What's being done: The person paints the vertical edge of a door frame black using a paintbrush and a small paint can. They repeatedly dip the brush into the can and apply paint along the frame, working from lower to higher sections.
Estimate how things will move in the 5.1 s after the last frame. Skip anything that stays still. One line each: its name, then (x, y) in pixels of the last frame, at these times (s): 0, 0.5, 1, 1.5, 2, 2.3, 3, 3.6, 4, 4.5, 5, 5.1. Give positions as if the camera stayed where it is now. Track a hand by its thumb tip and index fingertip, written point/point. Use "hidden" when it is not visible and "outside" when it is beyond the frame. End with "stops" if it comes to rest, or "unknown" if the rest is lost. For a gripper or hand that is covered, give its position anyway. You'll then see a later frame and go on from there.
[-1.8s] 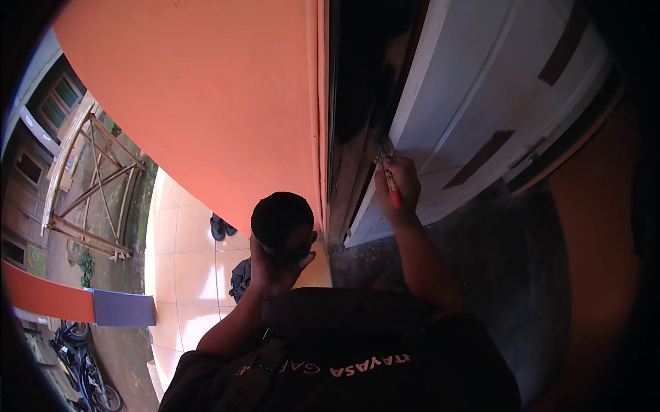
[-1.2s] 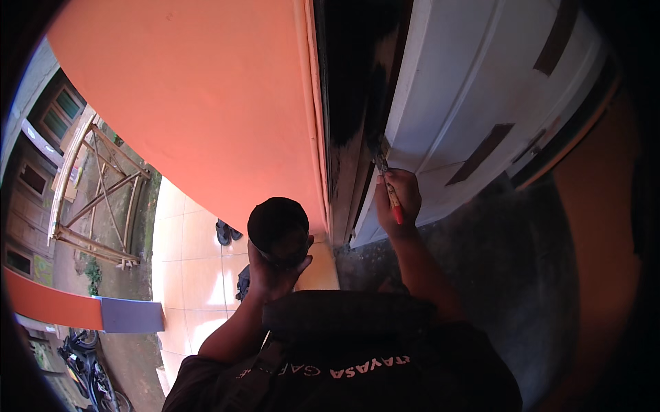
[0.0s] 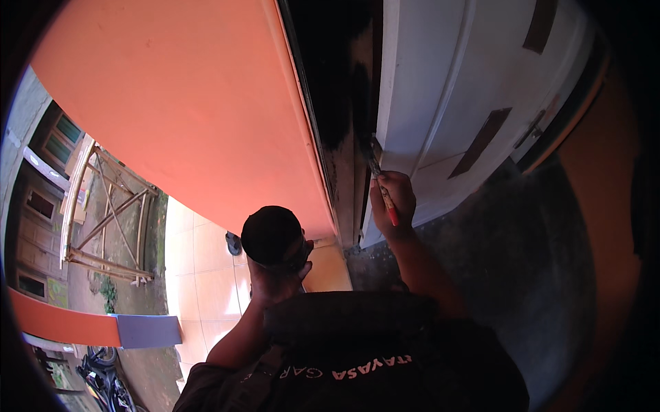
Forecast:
small black paint can: (273, 239) (273, 240) (272, 240) (271, 240) (278, 238) (275, 240) (282, 244) (283, 246) (285, 246) (290, 244) stops
paintbrush with red-tipped handle: (379, 183) (383, 180) (381, 177) (377, 165) (380, 150) (392, 119) (411, 61) (393, 128) (408, 107) (401, 124) (404, 150) (399, 169)
right hand: (374, 182)/(381, 177) (377, 175)/(385, 172) (375, 175)/(381, 172) (367, 160)/(376, 155) (370, 142)/(380, 137) (375, 112)/(389, 108) (389, 50)/(402, 48) (383, 119)/(392, 117) (392, 98)/(403, 96) (390, 121)/(399, 120) (394, 143)/(401, 141) (392, 161)/(398, 159)

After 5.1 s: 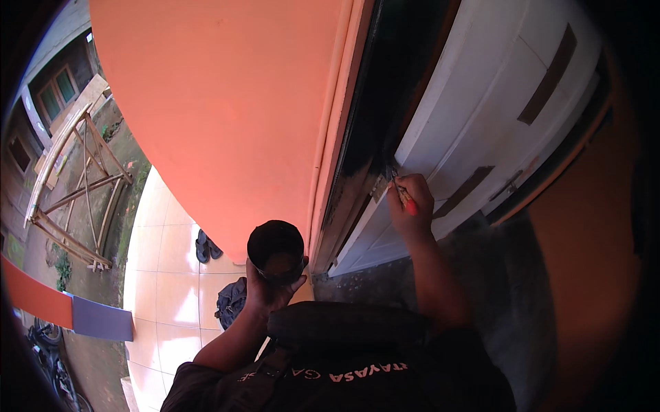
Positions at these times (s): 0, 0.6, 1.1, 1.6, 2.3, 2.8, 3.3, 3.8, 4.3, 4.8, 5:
small black paint can: (275, 251) (287, 247) (297, 244) (271, 246) (273, 245) (274, 248) (271, 247) (269, 250) (278, 249) (270, 249) (272, 248)
paintbrush with red-tipped handle: (399, 188) (425, 139) (463, 103) (412, 180) (423, 166) (444, 119) (428, 131) (396, 190) (450, 106) (393, 202) (402, 179)
right hand: (394, 180)/(401, 179) (419, 134)/(425, 131) (445, 92)/(454, 90) (403, 167)/(410, 166) (414, 152)/(421, 153) (431, 110)/(441, 110) (416, 123)/(424, 122) (389, 181)/(396, 179) (435, 98)/(445, 97) (388, 194)/(395, 193) (395, 171)/(403, 170)

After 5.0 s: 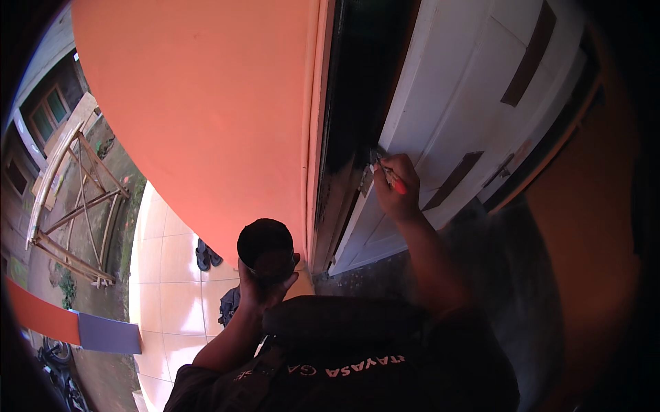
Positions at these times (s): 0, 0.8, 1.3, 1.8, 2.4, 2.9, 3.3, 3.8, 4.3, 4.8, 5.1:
small black paint can: (266, 249) (266, 250) (266, 251) (265, 254) (264, 250) (280, 247) (297, 256) (299, 254) (306, 244) (298, 239) (288, 241)
paintbrush with red-tipped handle: (388, 172) (377, 196) (436, 75) (383, 184) (394, 220) (378, 190) (303, 228) (302, 228) (338, 201) (392, 167) (418, 135)
right hand: (380, 165)/(388, 164) (369, 190)/(376, 188) (418, 68)/(430, 68) (373, 177)/(381, 174) (389, 223)/(397, 220) (384, 187)/(381, 178) (300, 244)/(299, 234) (299, 244)/(299, 234) (344, 185)/(340, 182) (404, 164)/(399, 158) (409, 130)/(423, 125)

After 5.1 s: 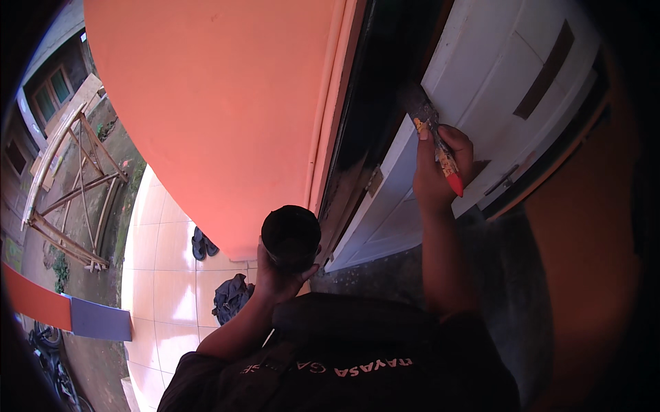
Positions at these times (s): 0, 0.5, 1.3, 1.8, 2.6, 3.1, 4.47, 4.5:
small black paint can: (291, 237) (280, 241) (272, 243) (266, 245) (266, 245) (268, 246) (256, 258) (257, 254)
paintbrush with red-tipped handle: (433, 139) (390, 189) (383, 186) (370, 206) (362, 214) (429, 126) (346, 225) (342, 219)
left hand: (256, 236)/(298, 227) (248, 239)/(289, 231) (241, 243)/(284, 234) (235, 245)/(278, 234) (236, 245)/(280, 235) (235, 246)/(280, 235) (230, 251)/(267, 243) (235, 249)/(269, 243)
right hand: (424, 133)/(439, 130) (381, 175)/(391, 171) (376, 175)/(385, 173) (364, 200)/(372, 198) (358, 210)/(365, 208) (410, 109)/(421, 110) (342, 226)/(349, 220) (338, 223)/(345, 218)

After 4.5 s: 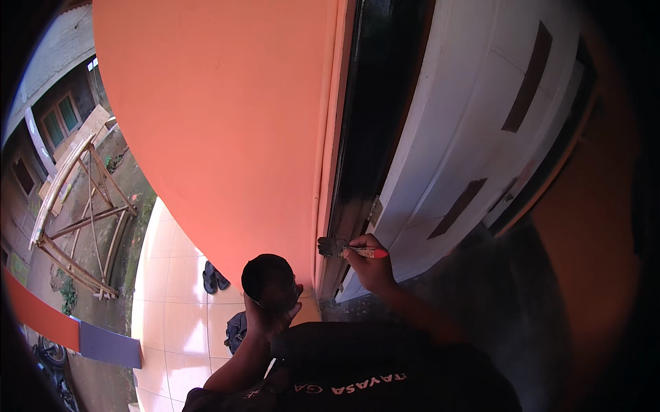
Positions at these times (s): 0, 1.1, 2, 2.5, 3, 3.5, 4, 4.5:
small black paint can: (270, 283) (268, 282) (253, 291) (222, 307) (185, 308) (158, 289) (160, 273) (190, 276)
paintbrush with red-tipped handle: (351, 249) (295, 278) (282, 286) (245, 295) (204, 292) (178, 276) (182, 261) (214, 267)
left hand: (249, 278)/(281, 273) (250, 275)/(275, 271) (235, 293)/(261, 279) (230, 311)/(231, 293) (174, 313)/(194, 289) (147, 289)/(170, 271) (156, 267)/(183, 257) (189, 268)/(212, 264)
right hand: (347, 253)/(353, 247) (278, 260)/(282, 264) (275, 279)/(273, 283) (265, 287)/(260, 289) (371, 327)/(372, 325) (360, 345)/(360, 341) (287, 379)/(292, 382) (296, 375)/(300, 377)

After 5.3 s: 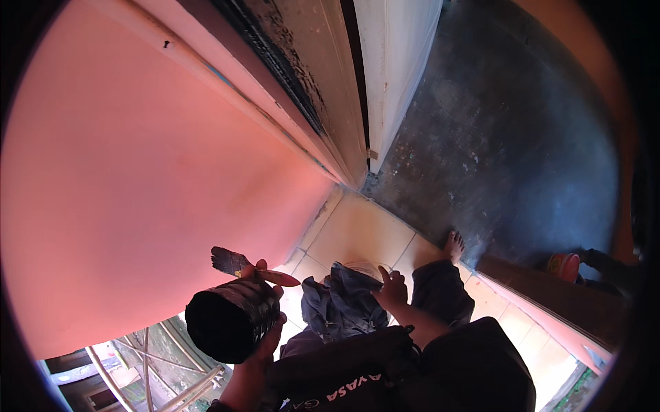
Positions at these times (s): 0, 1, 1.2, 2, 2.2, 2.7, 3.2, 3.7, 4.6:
small black paint can: (232, 320) (281, 244) (275, 252) (333, 274) (354, 274) (372, 257) (312, 264) (303, 262) (303, 255)
paintbrush with red-tipped handle: (253, 271) (309, 194) (298, 201) (366, 262) (373, 247) (388, 214) (394, 126) (375, 45) (344, 253)
white bucket covered with dark cloth: (345, 302) (406, 283) hidden hidden hidden hidden hidden hidden hidden
left hand: (237, 305)/(247, 271) (276, 227)/(296, 190) (275, 232)/(292, 194) (313, 280)/(347, 251) (325, 279)/(367, 254) (337, 265)/(375, 239) (294, 272)/(322, 246) (280, 269)/(308, 245) (273, 274)/(300, 240)
right hand: (371, 295)/(378, 269) (407, 278)/(396, 256) (396, 279)/(381, 260) (374, 257)/(362, 226) (377, 252)/(362, 227) (402, 220)/(388, 207) (435, 154)/(420, 127) (424, 100)/(405, 58) (426, 274)/(404, 264)

